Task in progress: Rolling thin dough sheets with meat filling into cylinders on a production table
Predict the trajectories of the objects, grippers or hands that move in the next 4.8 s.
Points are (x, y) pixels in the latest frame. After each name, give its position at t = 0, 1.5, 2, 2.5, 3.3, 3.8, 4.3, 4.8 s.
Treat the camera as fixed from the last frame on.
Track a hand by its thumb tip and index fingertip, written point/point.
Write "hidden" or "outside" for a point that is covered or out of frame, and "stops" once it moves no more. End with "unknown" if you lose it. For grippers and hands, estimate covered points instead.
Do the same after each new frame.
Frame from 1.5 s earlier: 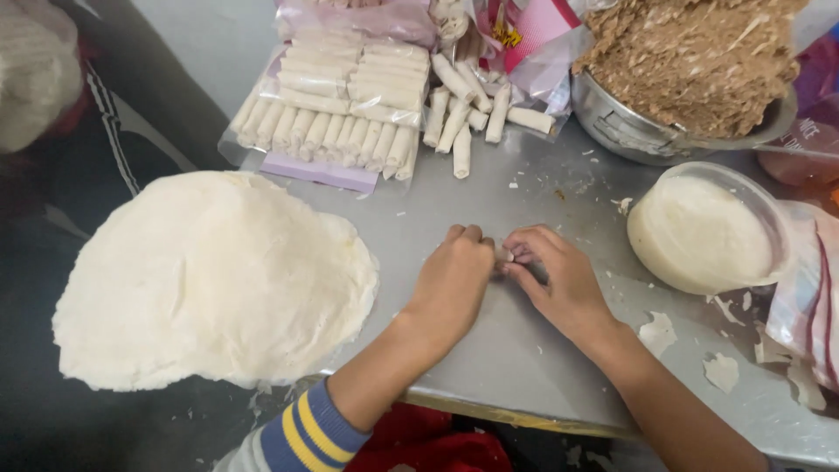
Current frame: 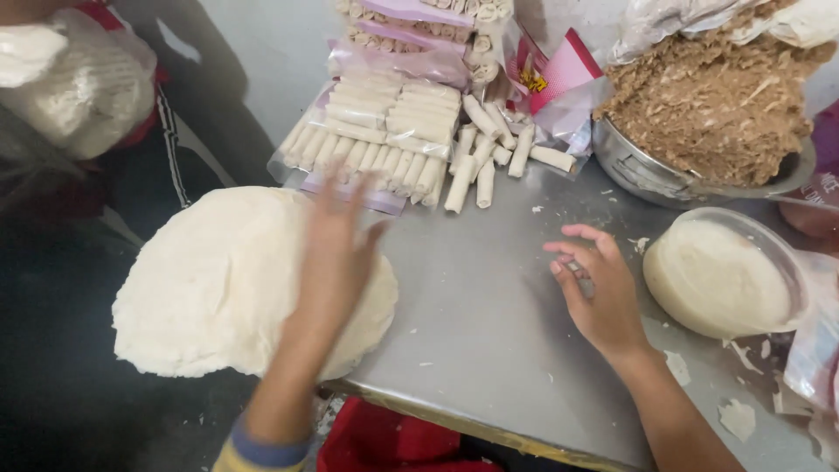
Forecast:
thin round dough wrapper, filled and rolled: hidden (526, 359) (508, 367) (506, 364) (506, 364) (506, 364) (508, 363) (508, 371)
metal fork: hidden (803, 204) (803, 204) (803, 204) (744, 42) (620, 238) (546, 379) (538, 390)
left hand: (377, 230)/(368, 175) (523, 397)/(506, 376) (520, 446)/(552, 408) (526, 461)/(553, 419) (534, 468)/(553, 414) (511, 422)/(521, 352) (511, 422)/(502, 374) (514, 421)/(497, 380)
right hand: (553, 259)/(548, 248) (757, 265)/(737, 273) (501, 330)/(472, 303) (595, 242)/(590, 233) (782, 46)/(762, 52) (668, 251)/(658, 254) (579, 388)/(566, 392) (579, 381)/(574, 387)

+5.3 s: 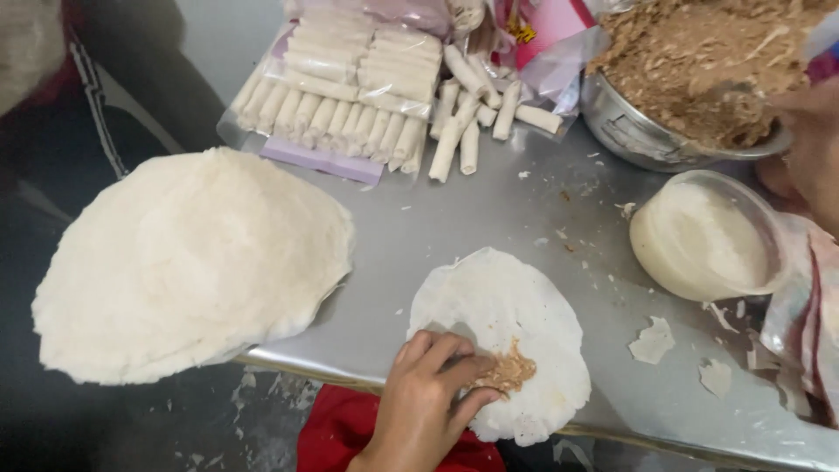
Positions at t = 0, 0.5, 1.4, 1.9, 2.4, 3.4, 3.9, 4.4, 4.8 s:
thin round dough wrapper, filled and rolled: (498, 344) (499, 352) (492, 329) (494, 345) (487, 341) (493, 335) (489, 319) (490, 299) (507, 282)
metal fork: (750, 100) (812, 151) stops
left hand: (502, 391)/(493, 367) (477, 419)/(485, 390) (472, 369)/(478, 365) (428, 383)/(433, 347) (488, 382)/(497, 348) (462, 337)/(474, 325) (459, 311)/(460, 307) (458, 307)/(469, 299) (494, 291)/(493, 287)
right hand: (756, 147)/(749, 119) (595, 281)/(562, 266) (520, 373)/(512, 367) (562, 393)/(542, 364) (498, 368)/(492, 346) (508, 323)/(498, 327) (504, 304)/(496, 308) (510, 297)/(504, 294) (519, 288)/(508, 282)

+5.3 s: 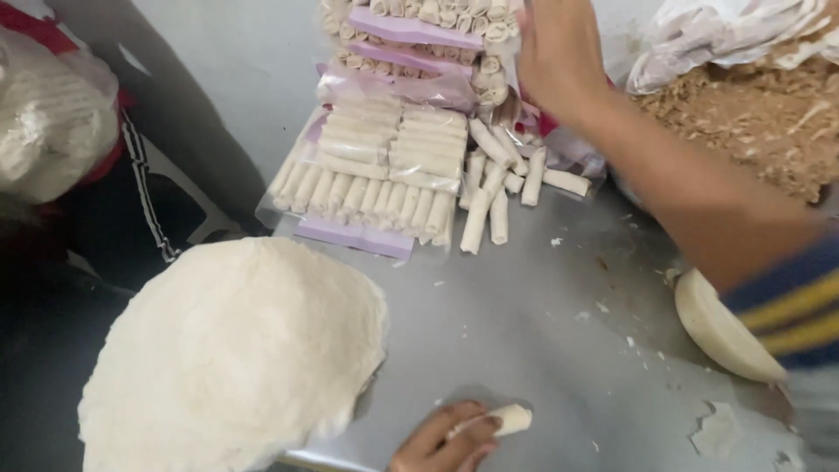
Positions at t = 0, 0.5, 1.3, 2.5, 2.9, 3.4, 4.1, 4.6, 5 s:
thin round dough wrapper, filled and rolled: (496, 422) (490, 412) (515, 382) (507, 375) (528, 385) (527, 376) stops
orange plastic sheet: hidden (458, 155) (602, 445) stops
white spring roll: hidden hidden hidden (563, 385) (530, 409) (520, 397) (527, 390) stops
white spring roll: hidden hidden hidden (529, 282) (524, 279) (546, 437) (534, 414) stops
left hand: (492, 429)/(491, 423) (488, 430)/(489, 416) (491, 378)/(507, 359) (492, 388)/(505, 369) (516, 421)/(526, 373) (525, 415)/(521, 369) (533, 429)/(525, 365) stops

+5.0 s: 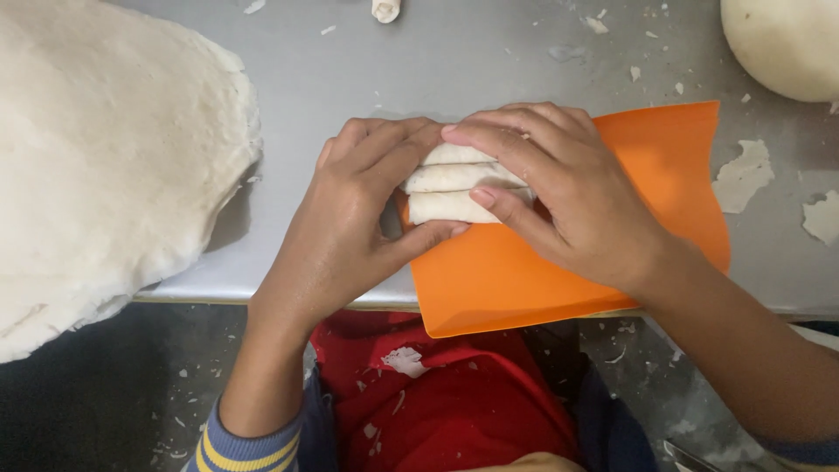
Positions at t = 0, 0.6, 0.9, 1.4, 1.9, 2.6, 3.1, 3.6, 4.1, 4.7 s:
thin round dough wrapper, filled and rolled: (456, 153) (459, 155) (460, 155) (461, 154) (459, 154) (464, 172) stops
white spring roll: (385, 8) (385, 8) (385, 8) (385, 8) (385, 8) outside (495, 279) (478, 269) (470, 264) (479, 252)
white spring roll: (460, 177) (463, 179) (465, 179) (465, 179) (465, 179) (469, 204) stops
white spring roll: (459, 207) (461, 210) (463, 209) (465, 209) (465, 208) (477, 238) stops
white spring roll: outside outside outside outside outside outside outside outside (465, 41) (484, 282)
white spring roll: outside outside outside outside outside outside outside outside outside (518, 44)
left hand: (469, 228)/(455, 133) (471, 229)/(458, 135) (472, 228)/(458, 135) (473, 227)/(459, 133) (460, 201)/(452, 110) (340, 26)/outside (458, 296)/(459, 270) (460, 281)/(446, 263) (451, 272)/(435, 251) (471, 292)/(441, 246)
right hand: (477, 186)/(450, 133) (473, 193)/(451, 136) (477, 189)/(452, 136) (478, 187)/(451, 136) (478, 189)/(452, 135) (610, 71)/outside outside (463, 18)/outside (484, 57)/(468, 37) (554, 53)/(504, 37)

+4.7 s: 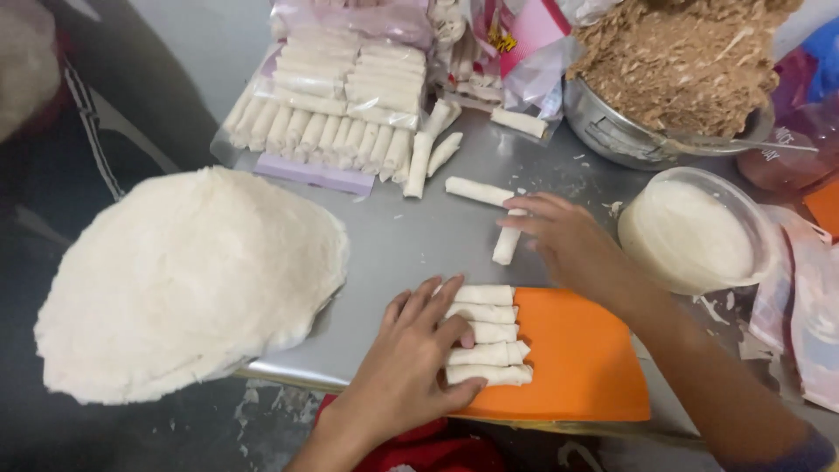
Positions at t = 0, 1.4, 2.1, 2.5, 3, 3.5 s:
white spring roll: (509, 237) (490, 411) stops
white spring roll: (478, 191) (478, 191) (480, 198) (502, 211) (561, 280) (566, 290)
left hand: (479, 383)/(462, 347) (459, 327)/(469, 283) (461, 321)/(469, 287) (460, 320)/(466, 285) (463, 323)/(462, 283) (517, 362)/(507, 284)
right hand: (529, 245)/(501, 233) (520, 303)/(497, 266) (489, 201)/(486, 181) (507, 225)/(503, 212) (574, 293)/(566, 265) (576, 305)/(578, 279)

